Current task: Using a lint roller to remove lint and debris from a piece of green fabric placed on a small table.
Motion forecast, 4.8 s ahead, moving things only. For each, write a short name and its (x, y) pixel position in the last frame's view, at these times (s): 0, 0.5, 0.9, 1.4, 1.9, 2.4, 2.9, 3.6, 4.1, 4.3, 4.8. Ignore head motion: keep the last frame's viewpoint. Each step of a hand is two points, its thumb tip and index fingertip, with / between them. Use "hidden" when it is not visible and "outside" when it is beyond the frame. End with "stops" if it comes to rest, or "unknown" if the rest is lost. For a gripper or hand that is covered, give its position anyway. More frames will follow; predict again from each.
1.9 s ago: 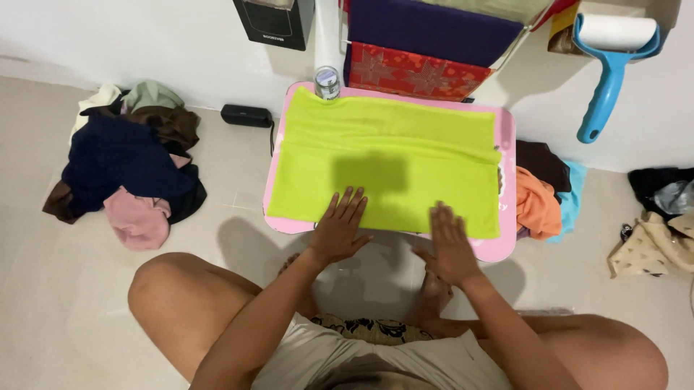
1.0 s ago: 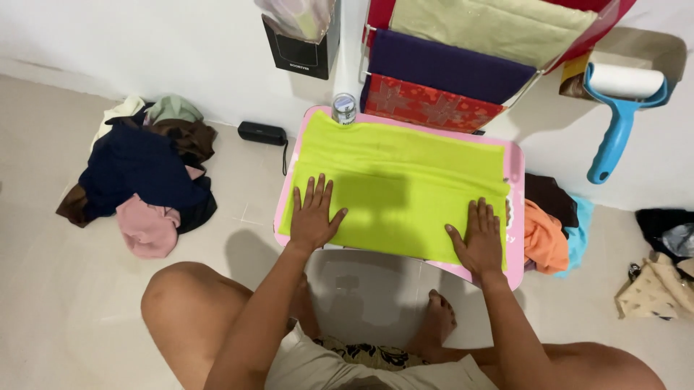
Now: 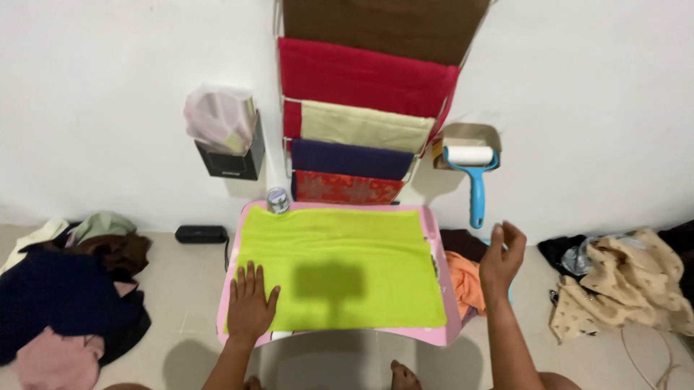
blue lint roller: (475, 172) (497, 169) (383, 300) (265, 306) (307, 290) (324, 275) (406, 286) (442, 300) (355, 272) (421, 270) (309, 276)
left hand: (278, 289)/(260, 265) (277, 285)/(260, 265) (213, 225)/(201, 206) (154, 230)/(142, 212) (242, 260)/(240, 263) (254, 294)/(255, 292) (247, 299)/(251, 289) (253, 302)/(247, 284) (267, 300)/(258, 284) (269, 301)/(258, 284) (237, 267)/(228, 246)
right hand: (500, 229)/(505, 224) (497, 195)/(508, 184) (396, 311)/(398, 300) (278, 312)/(280, 309) (322, 298)/(321, 285) (339, 279)/(335, 268) (417, 288)/(420, 281) (453, 303)/(456, 302) (366, 271)/(369, 268) (428, 269)/(437, 273) (317, 277)/(324, 271)

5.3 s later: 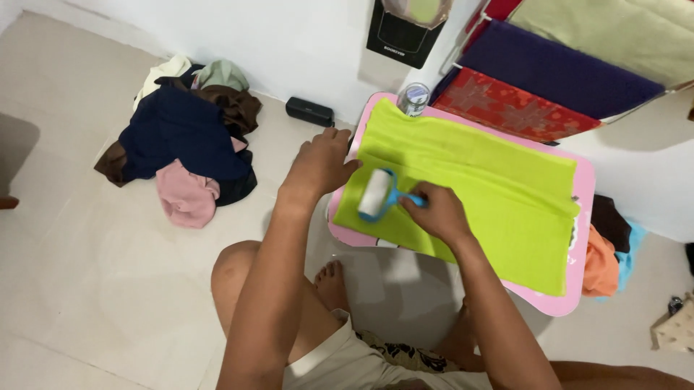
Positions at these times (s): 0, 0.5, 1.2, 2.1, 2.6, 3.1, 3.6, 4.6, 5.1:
blue lint roller: (394, 196) (361, 201) (381, 212) (359, 203) (423, 198) (487, 208) (550, 242) (511, 228) (557, 240)
left hand: (356, 165)/(347, 137) (357, 166)/(348, 140) (355, 186)/(351, 185) (355, 173)/(350, 166) (369, 187)/(367, 184) (359, 195)/(362, 186) (357, 199)/(362, 179) stops
right hand: (401, 203)/(409, 199) (369, 206)/(377, 202) (386, 219)/(394, 214) (367, 208)/(373, 204) (431, 202)/(437, 200) (502, 211)/(504, 207) (570, 248)/(575, 246) (532, 234)/(535, 232) (574, 249)/(577, 248)

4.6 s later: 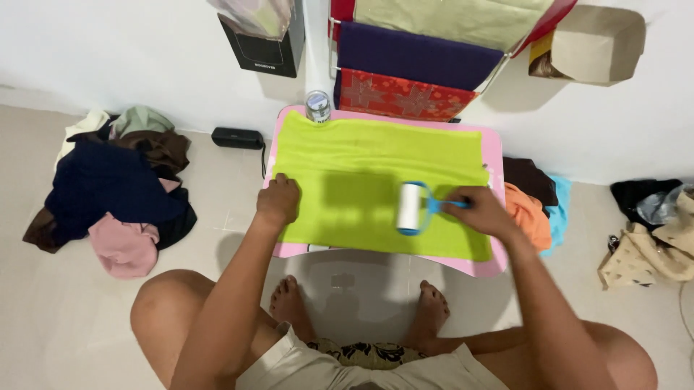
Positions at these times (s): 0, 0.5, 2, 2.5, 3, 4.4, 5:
lime green fabric: (382, 187) (381, 187) (384, 195) (383, 194) (383, 197) (384, 187) (383, 210)
blue lint roller: (430, 206) (477, 208) (585, 90) (592, 90) stops
left hand: (284, 209)/(287, 192) (283, 209)/(286, 190) (330, 218)/(331, 205) (309, 224)/(309, 215) (302, 218)/(304, 212) (286, 124)/(286, 118) (267, 162)/(265, 164)
right hand: (441, 207)/(445, 204) (485, 212)/(490, 210) (575, 124)/(605, 109) (459, 239)/(457, 221) (452, 238)/(454, 227) (492, 139)/(496, 132) (518, 191)/(517, 188)

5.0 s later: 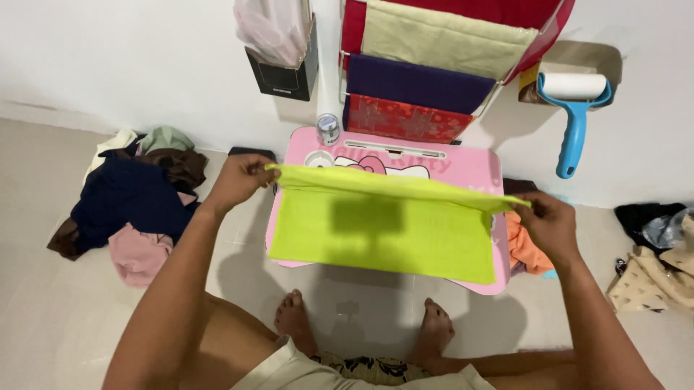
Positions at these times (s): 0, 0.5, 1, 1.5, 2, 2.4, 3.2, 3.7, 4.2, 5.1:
lime green fabric: (385, 219) (383, 236) (383, 233) (383, 235) (382, 237) (382, 238) (382, 224) stops
left hand: (279, 171)/(277, 173) (277, 244)/(280, 241) (271, 250)/(272, 248) (269, 253)/(272, 252) (269, 256)/(272, 256) (283, 254)/(276, 247) (363, 214)/(352, 189) (375, 256)/(370, 245) (365, 245)/(364, 243) (331, 215)/(318, 195)
right hand: (514, 204)/(514, 201) (491, 272)/(485, 264) (494, 275)/(487, 268) (494, 279)/(493, 275) (491, 285)/(488, 283) (491, 275)/(488, 268) (404, 221)/(412, 196) (398, 260)/(401, 246) (408, 252)/(406, 246) (444, 234)/(456, 216)

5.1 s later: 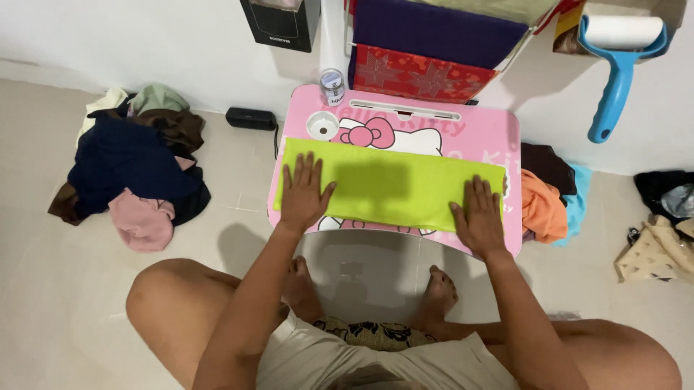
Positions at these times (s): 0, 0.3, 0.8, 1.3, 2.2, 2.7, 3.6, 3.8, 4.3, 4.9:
blue lint roller: (621, 58) (621, 58) (621, 58) (621, 58) (621, 58) (611, 57) (344, 159) (295, 150) (379, 188) (300, 169)
left hand: (334, 183)/(320, 161) (329, 188)/(312, 164) (380, 186)/(384, 160) (375, 182)/(377, 157) (330, 168)/(309, 144) (391, 246)/(388, 211) (395, 254)/(402, 224) (403, 253)/(401, 223) (397, 256)/(404, 227) (401, 259)/(404, 227)
right hand: (453, 203)/(467, 184) (453, 209)/(469, 186) (381, 188)/(386, 161) (454, 190)/(470, 164) (599, 173)/(592, 167) (600, 81)/(616, 72) (352, 169)/(349, 154) (303, 156)/(302, 149) (384, 197)/(387, 181) (306, 176)/(308, 163)

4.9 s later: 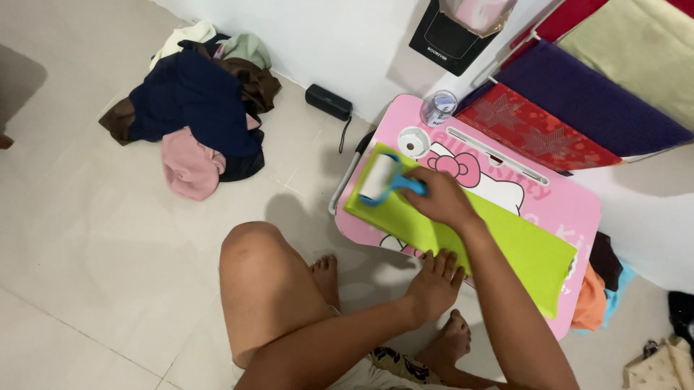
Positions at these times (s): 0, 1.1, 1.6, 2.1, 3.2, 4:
blue lint roller: (397, 181) (479, 181) (533, 231) (519, 229) (467, 238) (542, 250)
left hand: (447, 297)/(461, 268) (414, 212)/(418, 196) (420, 197)/(407, 167) stops
right hand: (402, 192)/(404, 177) (487, 191)/(490, 185) (542, 240)/(545, 233) (527, 230)/(535, 244) (472, 246)/(485, 249) (550, 255)/(563, 267)

